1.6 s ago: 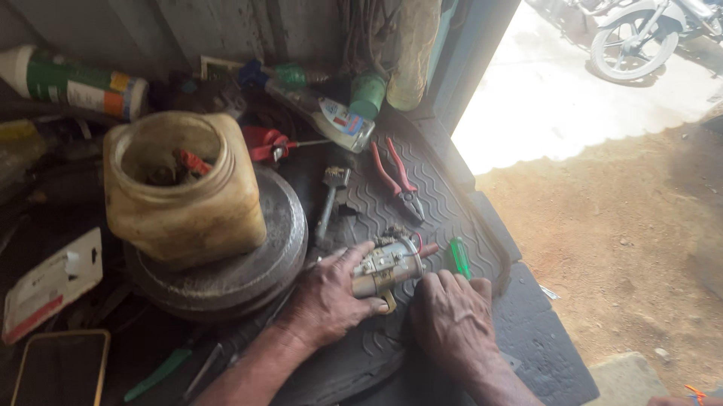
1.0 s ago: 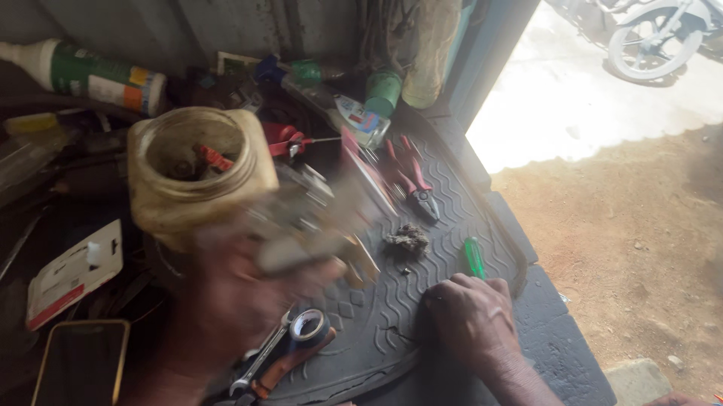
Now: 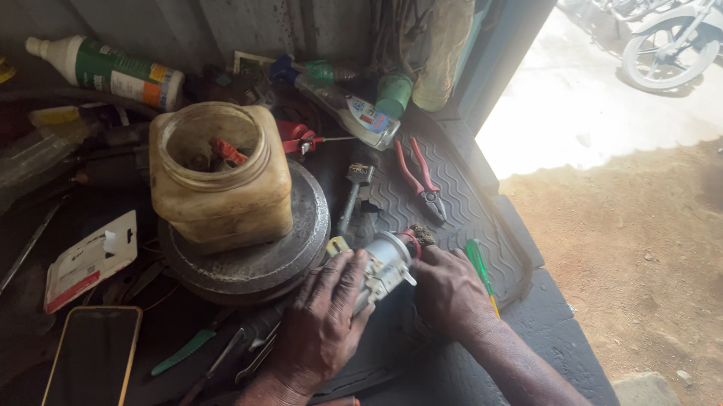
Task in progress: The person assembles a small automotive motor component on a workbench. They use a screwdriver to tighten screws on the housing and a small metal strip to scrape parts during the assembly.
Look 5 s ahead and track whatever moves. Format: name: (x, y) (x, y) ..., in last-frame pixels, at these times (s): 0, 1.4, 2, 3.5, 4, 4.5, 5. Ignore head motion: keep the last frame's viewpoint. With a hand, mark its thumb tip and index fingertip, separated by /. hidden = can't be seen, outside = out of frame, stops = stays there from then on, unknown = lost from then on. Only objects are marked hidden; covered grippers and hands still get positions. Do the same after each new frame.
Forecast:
small cylindrical metal motor: (381, 266) (434, 306) (472, 313) (481, 294) (487, 303) (435, 313) (427, 282)
small screw: hidden hidden hidden hidden hidden (503, 291) (500, 317)
left hand: (371, 310)/(361, 251) (465, 314)/(458, 301) (491, 319)/(486, 316) (492, 283)/(492, 276) (490, 298)/(501, 278) (480, 280)/(436, 261) (427, 262)/(405, 201)
right hand: (421, 287)/(411, 272) (472, 300)/(461, 285) (486, 308)/(473, 294) (488, 281)/(476, 267) (482, 282)/(476, 273) (517, 295)/(501, 290) (514, 317)/(503, 313)

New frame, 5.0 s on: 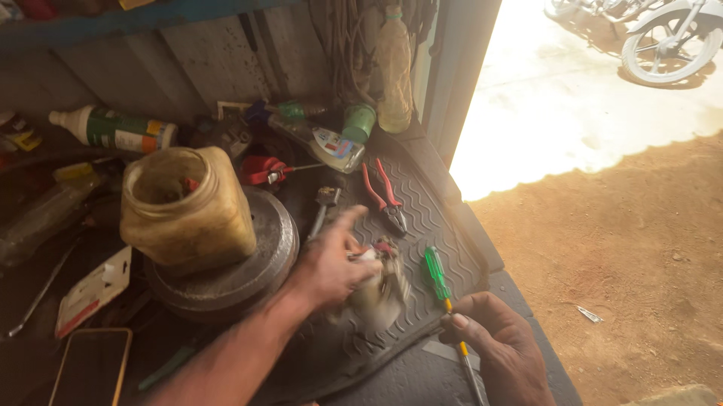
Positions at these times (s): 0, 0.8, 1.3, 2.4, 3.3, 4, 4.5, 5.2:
small cylindrical metal motor: (378, 288) (377, 297) (368, 287) (375, 268) (353, 271) (348, 275) stops
small screw: (445, 319) hidden hidden (391, 291) (377, 277) hidden hidden hidden
left hand: (376, 268)/(360, 214) (378, 308)/(374, 270) (373, 307)/(358, 268) (368, 287)/(377, 233) (346, 290)/(363, 235) stops
right hand: (455, 319)/(450, 316) (402, 294)/(406, 290) (391, 219)/(390, 218) (398, 303)/(400, 295) (381, 282)/(385, 275) (378, 279)/(377, 276) (366, 276)/(367, 272) (366, 275)/(365, 268)

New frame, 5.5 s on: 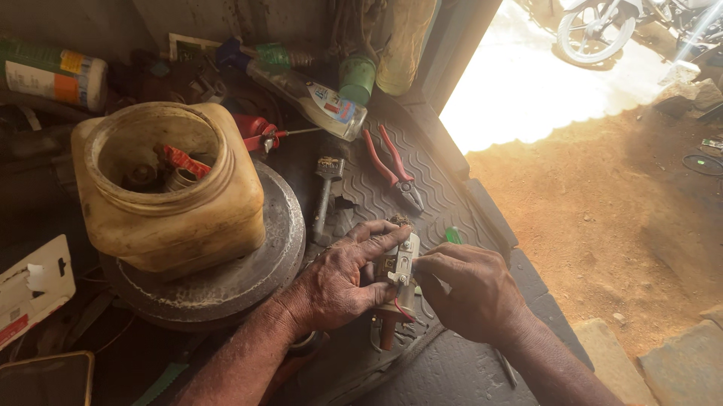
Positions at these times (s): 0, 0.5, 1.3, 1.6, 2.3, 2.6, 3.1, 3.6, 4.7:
small cylindrical metal motor: (398, 276) (397, 277) (397, 287) (405, 311) (406, 310) (406, 309) (406, 307) (406, 312) (407, 317)
green-handled screwdriver: (453, 237) (453, 237) (512, 273) (529, 232) (486, 248) (486, 246) (480, 246) (457, 234) (461, 233)
left hand: (396, 297)/(410, 228) (394, 297)/(408, 231) (362, 289)/(374, 225) (416, 285)/(432, 261) (426, 278)/(430, 266) (427, 275)/(429, 266) (424, 278)/(435, 265) (424, 278)/(430, 268) (426, 284)/(435, 268)
right hand: (419, 274)/(417, 267) (419, 283)/(418, 268) (511, 297)/(496, 291) (485, 278)/(473, 269) (455, 277)/(461, 263) (454, 277)/(458, 261) (443, 278)/(459, 265) (445, 269)/(443, 260) (444, 265)/(458, 247)

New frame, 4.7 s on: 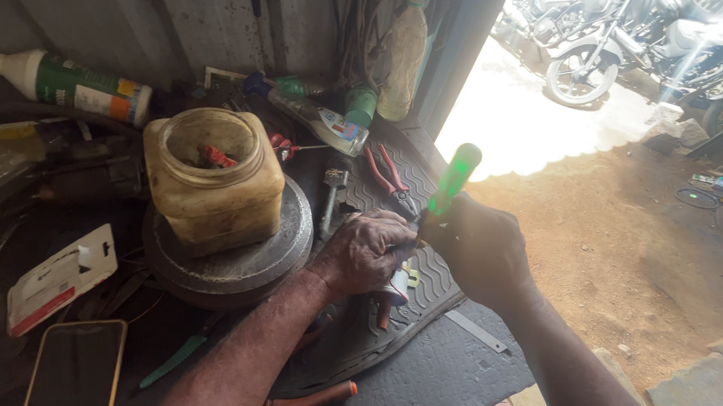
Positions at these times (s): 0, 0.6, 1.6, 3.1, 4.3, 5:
small cylindrical metal motor: (396, 282) (392, 283) (395, 283) (403, 287) (403, 271) (404, 260)
green-handled screwdriver: (437, 205) (434, 207) (436, 204) (438, 202) (440, 213) (459, 195)
left hand: (411, 249)/(419, 239) (424, 248)/(425, 241) (421, 250)/(419, 244) (431, 254)/(429, 239) (430, 265)/(415, 213) (427, 290)/(382, 241)
right hand: (424, 230)/(435, 216) (417, 227)/(433, 210) (415, 231)/(429, 208) (424, 232)/(434, 219) (454, 181)/(438, 140) (492, 162)/(474, 109)

